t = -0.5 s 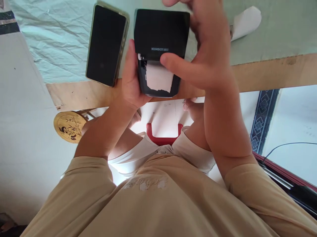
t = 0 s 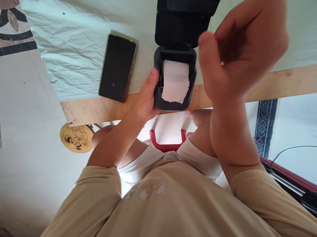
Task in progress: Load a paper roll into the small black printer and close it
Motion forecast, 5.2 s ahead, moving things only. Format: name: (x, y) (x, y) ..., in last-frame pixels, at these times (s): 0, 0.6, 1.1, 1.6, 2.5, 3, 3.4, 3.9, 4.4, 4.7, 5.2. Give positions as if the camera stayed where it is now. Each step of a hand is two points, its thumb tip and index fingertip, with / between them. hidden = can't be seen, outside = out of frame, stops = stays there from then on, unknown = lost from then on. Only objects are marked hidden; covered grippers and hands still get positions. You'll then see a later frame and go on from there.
small black printer: (175, 74) (179, 77) (173, 74) (172, 73) (173, 73) (175, 75) (175, 78) (176, 77) (172, 75) (168, 74) (169, 74)
thin paper roll with wide black core: (176, 74) (182, 83) (240, 41) (208, 53) (206, 57) stops
thick paper roll with narrow core: (243, 47) (243, 47) (243, 47) (243, 47) (239, 40) (240, 37) (186, 68) (180, 76) (172, 80) (168, 81) (170, 83)
left hand: (155, 67)/(178, 67) (168, 73)/(176, 70) (150, 65)/(176, 70) (147, 64)/(176, 66) (150, 64)/(179, 66) (158, 72)/(175, 73) (169, 77)/(172, 71) (165, 76)/(172, 72) (169, 86)/(164, 65) (163, 84)/(160, 65) (166, 87)/(160, 64)
right hand: (209, 35)/(206, 53) (188, 85)/(183, 70) (245, 36)/(236, 28) (199, 66)/(204, 45) (237, 57)/(243, 30) (235, 66)/(256, 35) (200, 82)/(193, 76) (193, 81)/(186, 83) (177, 95)/(178, 87) (176, 95)/(177, 75) (179, 96)/(187, 66)

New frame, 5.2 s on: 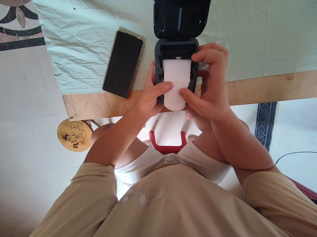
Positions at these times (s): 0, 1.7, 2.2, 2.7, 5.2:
small black printer: (176, 69) (179, 74) stops
thick paper roll with narrow core: (177, 78) (175, 101) (177, 99) (174, 100) hidden
left hand: (172, 82)/(168, 60) (169, 77)/(172, 62) (155, 63)/(178, 68) (157, 63)/(177, 70) (159, 69)/(179, 68)

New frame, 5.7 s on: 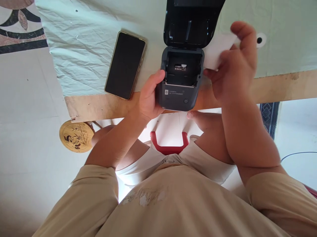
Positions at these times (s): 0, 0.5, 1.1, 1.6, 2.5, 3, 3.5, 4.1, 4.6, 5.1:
small black printer: (181, 74) (182, 74) (183, 74) (183, 75) (184, 76) (183, 75) (188, 79) (185, 75) (189, 78) (182, 74)
thin paper roll with wide black core: (218, 51) (215, 56) (223, 63) (231, 51) (187, 74) (185, 64) (193, 70) (186, 77) (190, 86) (179, 97)
left hand: (161, 70)/(179, 72) (162, 70)/(184, 68) (162, 70)/(182, 71) (170, 72)/(179, 73) (173, 73)/(181, 67) (180, 84)/(177, 65) (188, 93)/(184, 63) (177, 78)/(179, 65) (184, 92)/(182, 65) (169, 72)/(174, 59)
right hand: (218, 59)/(227, 30) (219, 57)/(223, 40) (226, 45)/(221, 47) (208, 68)/(262, 8) (195, 78)/(198, 81) (195, 82)/(195, 77) (193, 84)/(193, 71) (190, 94)/(186, 95) unknown

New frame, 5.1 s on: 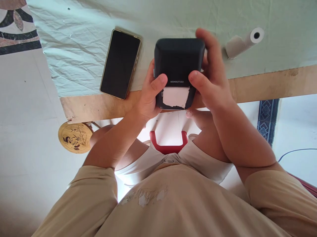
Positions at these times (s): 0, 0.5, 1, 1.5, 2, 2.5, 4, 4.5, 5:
small black printer: (178, 72) (177, 73) (180, 75) (187, 74) (183, 78) stops
thin paper roll with wide black core: (175, 96) (175, 97) (177, 97) (181, 88) (181, 82) (212, 67) (218, 48) stops
thick paper roll with narrow core: (245, 42) (245, 42) (245, 42) (245, 42) (245, 42) (245, 42) (245, 42) (257, 36) hidden
left hand: (164, 70)/(169, 58) (166, 71)/(176, 63) (155, 64)/(179, 68) (165, 64)/(184, 66) (169, 69)/(182, 69) (168, 69)/(184, 72) (162, 68)/(181, 73) (162, 68)/(181, 74) (171, 79)/(178, 71)
right hand: (189, 79)/(198, 31) (187, 82)/(189, 45) (192, 83)/(194, 40) (207, 78)/(218, 41) (193, 77)/(189, 73) (217, 85)/(219, 54) (239, 65)/(260, 18) (257, 47)/(299, 2) (210, 78)/(247, 14)

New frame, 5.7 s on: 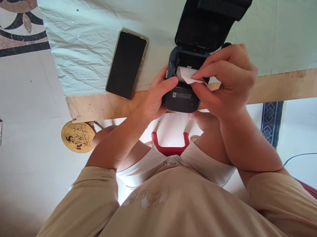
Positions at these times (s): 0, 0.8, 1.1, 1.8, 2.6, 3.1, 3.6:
small black printer: (185, 76) (185, 74) (192, 78) (189, 76) (185, 75) stops
thick paper roll with narrow core: (189, 75) (185, 81) (191, 88) (186, 101) (183, 101) stops
left hand: (177, 75)/(182, 69) (181, 83)/(179, 66) (187, 93)/(186, 70) (186, 92)/(180, 67) (176, 74)/(178, 60) (165, 59)/(181, 61) (161, 64)/(181, 69)
right hand: (196, 78)/(194, 80) (188, 93)/(196, 64) unknown

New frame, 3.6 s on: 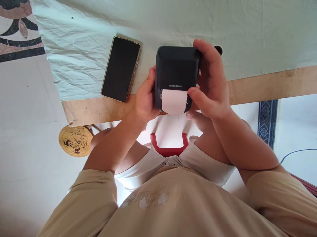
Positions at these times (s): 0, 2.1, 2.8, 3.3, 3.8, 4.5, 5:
thin paper roll with wide black core: (218, 51) (218, 51) (218, 51) (218, 45) (227, 48) (182, 76) (179, 83)
thick paper roll with narrow core: (174, 101) (266, 49) (250, 46) stops
left hand: (154, 68)/(172, 73) (164, 72)/(176, 75) (165, 71)/(180, 74) (159, 72)/(176, 75) (170, 75)/(175, 68) (170, 77)/(175, 66) (176, 88)/(173, 69)
right hand: (189, 94)/(198, 45) (247, 53)/(257, 51) (238, 67)/(270, 24) (208, 64)/(231, 16) (210, 71)/(257, 0) (189, 84)/(188, 84) (184, 89)/(188, 74)

